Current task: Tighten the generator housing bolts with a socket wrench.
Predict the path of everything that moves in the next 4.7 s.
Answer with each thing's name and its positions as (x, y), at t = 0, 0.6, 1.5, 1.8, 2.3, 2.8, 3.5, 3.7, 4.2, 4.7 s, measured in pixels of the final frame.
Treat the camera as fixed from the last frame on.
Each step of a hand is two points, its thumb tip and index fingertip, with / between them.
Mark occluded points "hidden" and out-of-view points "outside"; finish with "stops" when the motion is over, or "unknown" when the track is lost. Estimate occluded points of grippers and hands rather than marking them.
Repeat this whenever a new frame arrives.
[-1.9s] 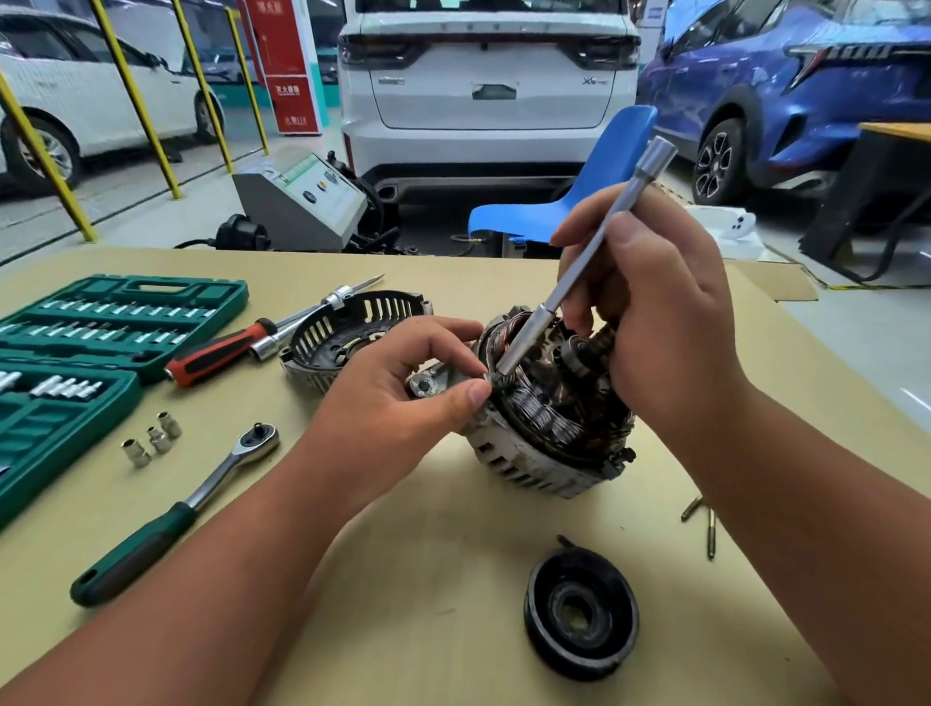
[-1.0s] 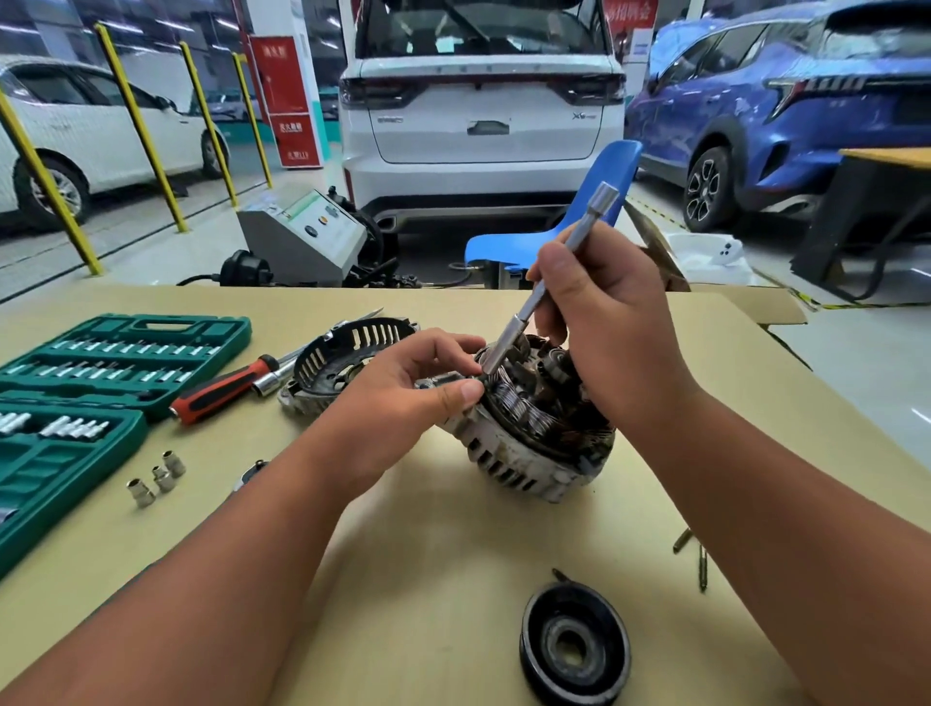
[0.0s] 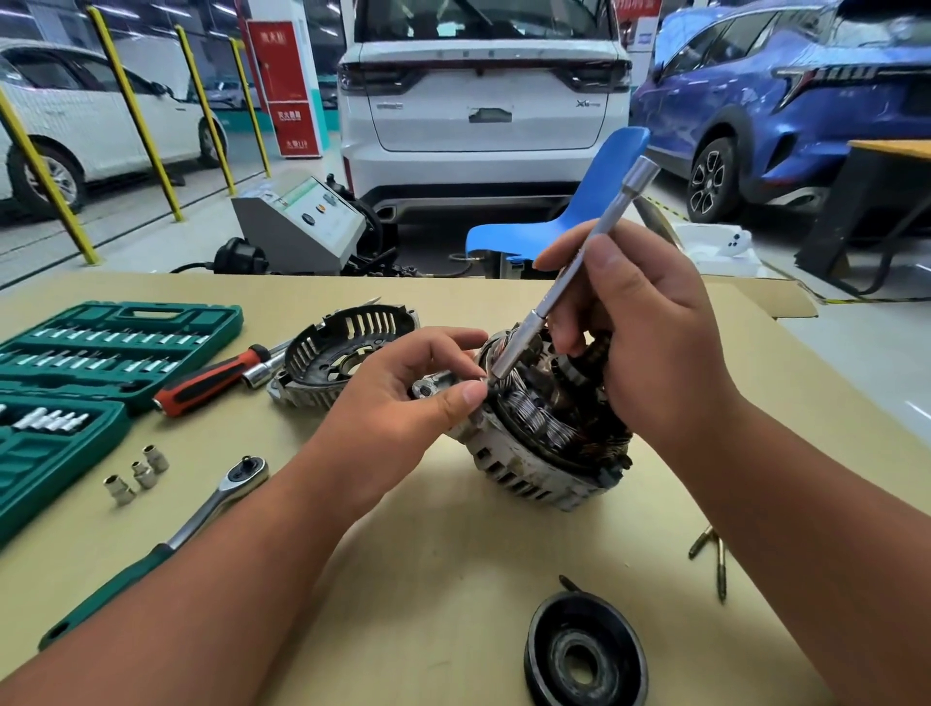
right hand: (588, 233)/(546, 258) (563, 230)/(540, 245) (580, 236)/(548, 255) (570, 248)/(552, 249) (565, 247)/(546, 253) (557, 243)/(561, 268) (572, 254)/(550, 258) (562, 247)/(550, 282) (564, 251)/(538, 267) (547, 258)/(536, 267)

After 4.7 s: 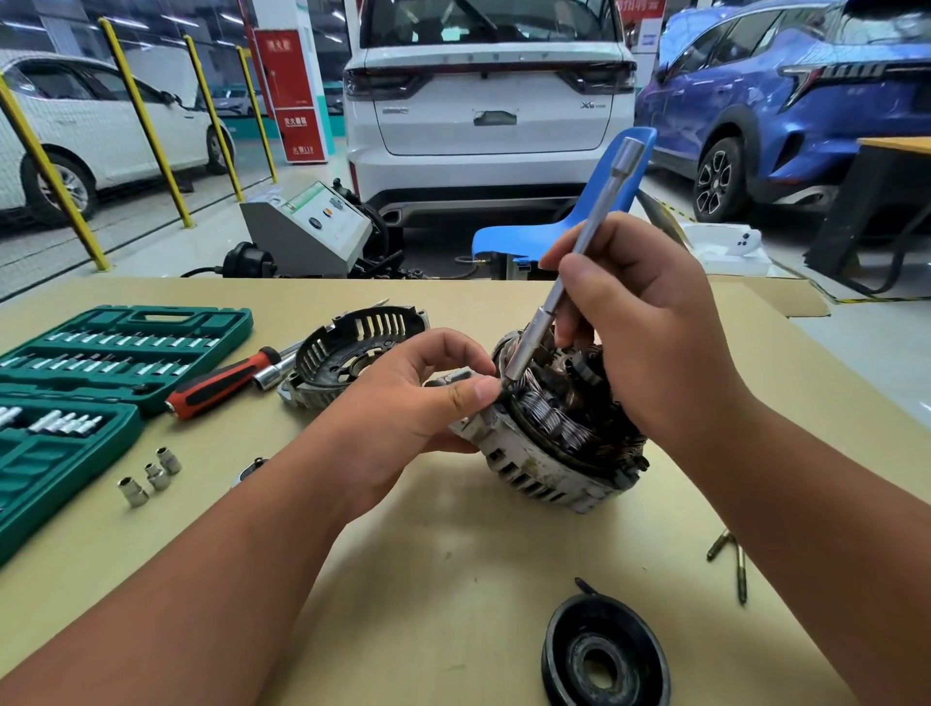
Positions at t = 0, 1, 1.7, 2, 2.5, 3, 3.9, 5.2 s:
silver socket extension bar: (573, 261) (578, 264) (587, 271) (586, 271) (588, 273) (575, 265) (586, 272) (580, 272)
right hand: (562, 256)/(550, 265) (558, 254)/(561, 264) (571, 253)/(546, 260) (568, 245)/(563, 283) (572, 243)/(561, 286) (574, 256)/(557, 274) (581, 254)/(559, 251) (583, 241)/(575, 269)

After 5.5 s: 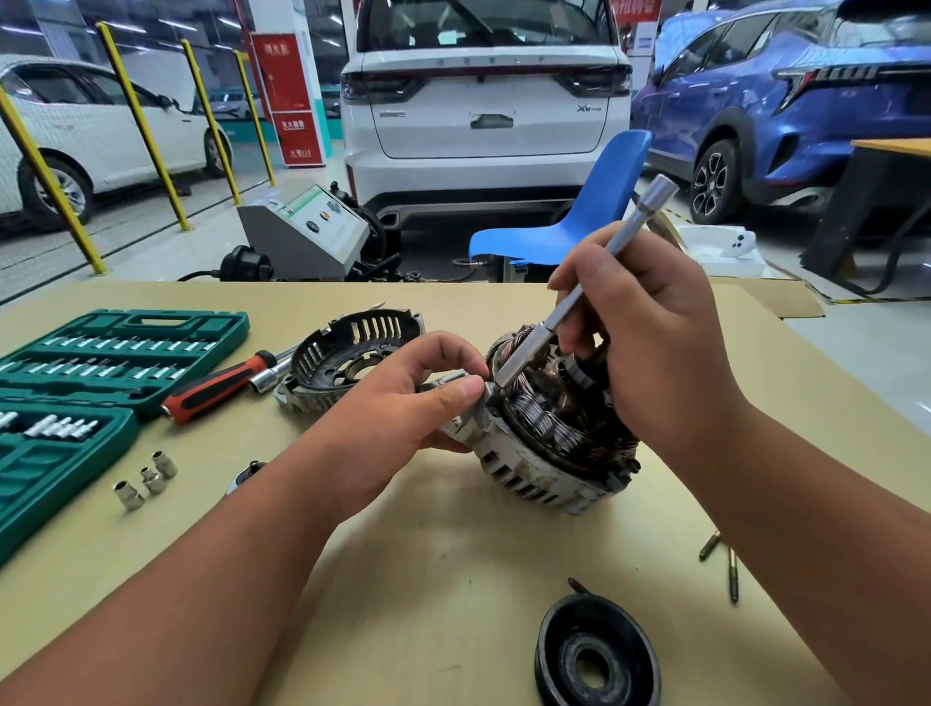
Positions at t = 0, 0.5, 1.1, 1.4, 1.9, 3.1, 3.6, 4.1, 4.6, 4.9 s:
right hand: (581, 248)/(559, 275) (578, 254)/(550, 273) (574, 242)/(558, 278) (587, 252)/(557, 257) (582, 250)/(555, 259) (569, 238)/(563, 261) (572, 244)/(558, 243) (570, 250)/(559, 255) (565, 254)/(555, 258) (563, 249)/(575, 270)

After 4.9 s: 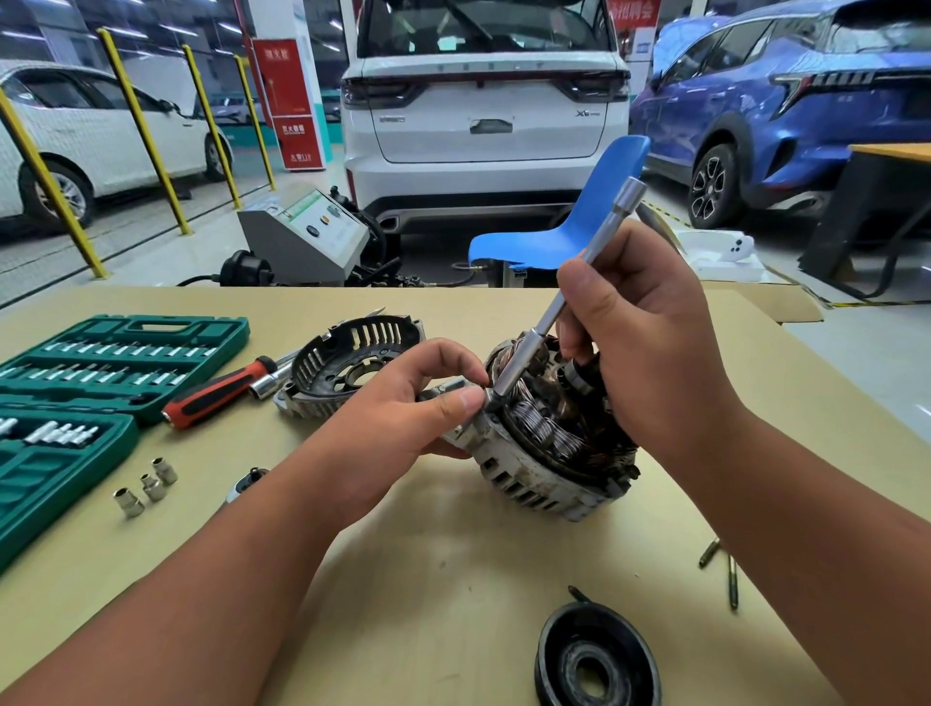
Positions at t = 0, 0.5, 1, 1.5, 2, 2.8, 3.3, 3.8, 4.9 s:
right hand: (562, 259)/(574, 280) (574, 260)/(547, 282) (575, 262)/(550, 271) (584, 258)/(550, 271) (583, 255)/(551, 263) (566, 251)/(567, 277) (567, 256)/(572, 280) (559, 250)/(571, 277) (580, 251)/(552, 270)

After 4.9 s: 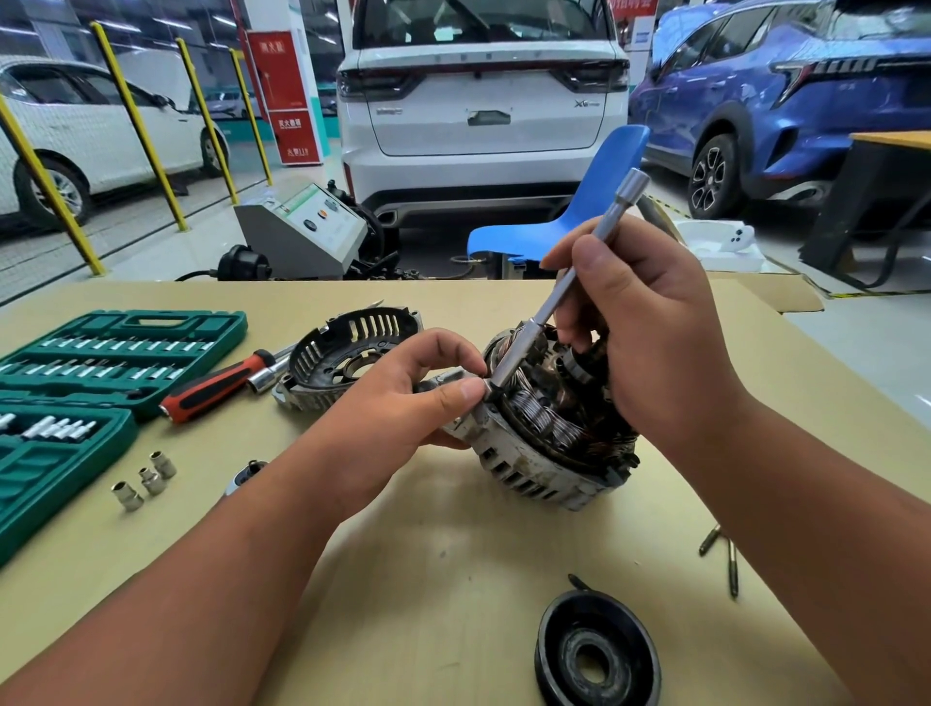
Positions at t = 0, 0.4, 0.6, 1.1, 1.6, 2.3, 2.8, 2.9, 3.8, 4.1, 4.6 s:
right hand: (578, 236)/(550, 256) (583, 239)/(552, 253) (568, 235)/(561, 266) (563, 242)/(571, 269) (561, 239)/(571, 263) (575, 239)/(552, 251) (564, 233)/(558, 264) (565, 232)/(558, 265) (578, 237)/(544, 255) (574, 232)/(549, 262) (567, 230)/(553, 259)

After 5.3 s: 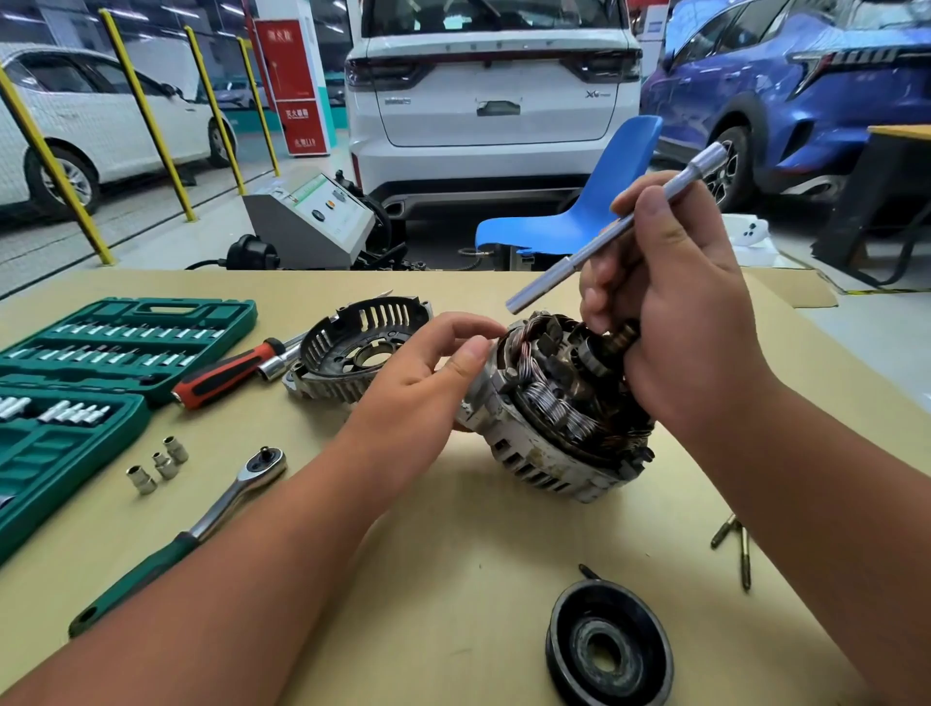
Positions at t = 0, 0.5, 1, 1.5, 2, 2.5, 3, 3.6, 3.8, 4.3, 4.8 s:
silver socket extension bar: (617, 229) (605, 203) (592, 211) (583, 228) (588, 251) (607, 235) (608, 233) (590, 237) (579, 224) (581, 232) (577, 233)
left hand: (475, 339)/(503, 329) (536, 358)/(519, 282) (578, 420)/(538, 296) (499, 340)/(513, 305) (542, 464)/(515, 299) (495, 359)/(502, 321) (481, 345)/(502, 331) (479, 344)/(505, 326) (477, 346)/(504, 325) (484, 351)/(506, 319) (485, 358)/(508, 322)
right hand: (638, 194)/(616, 214) (639, 192)/(613, 195) (619, 198)/(592, 201) (607, 194)/(583, 212) (604, 201)/(590, 234) (637, 196)/(615, 219) (637, 185)/(612, 213) (616, 185)/(593, 220) (588, 181)/(568, 207) (574, 220)/(568, 248) (577, 218)/(565, 250)

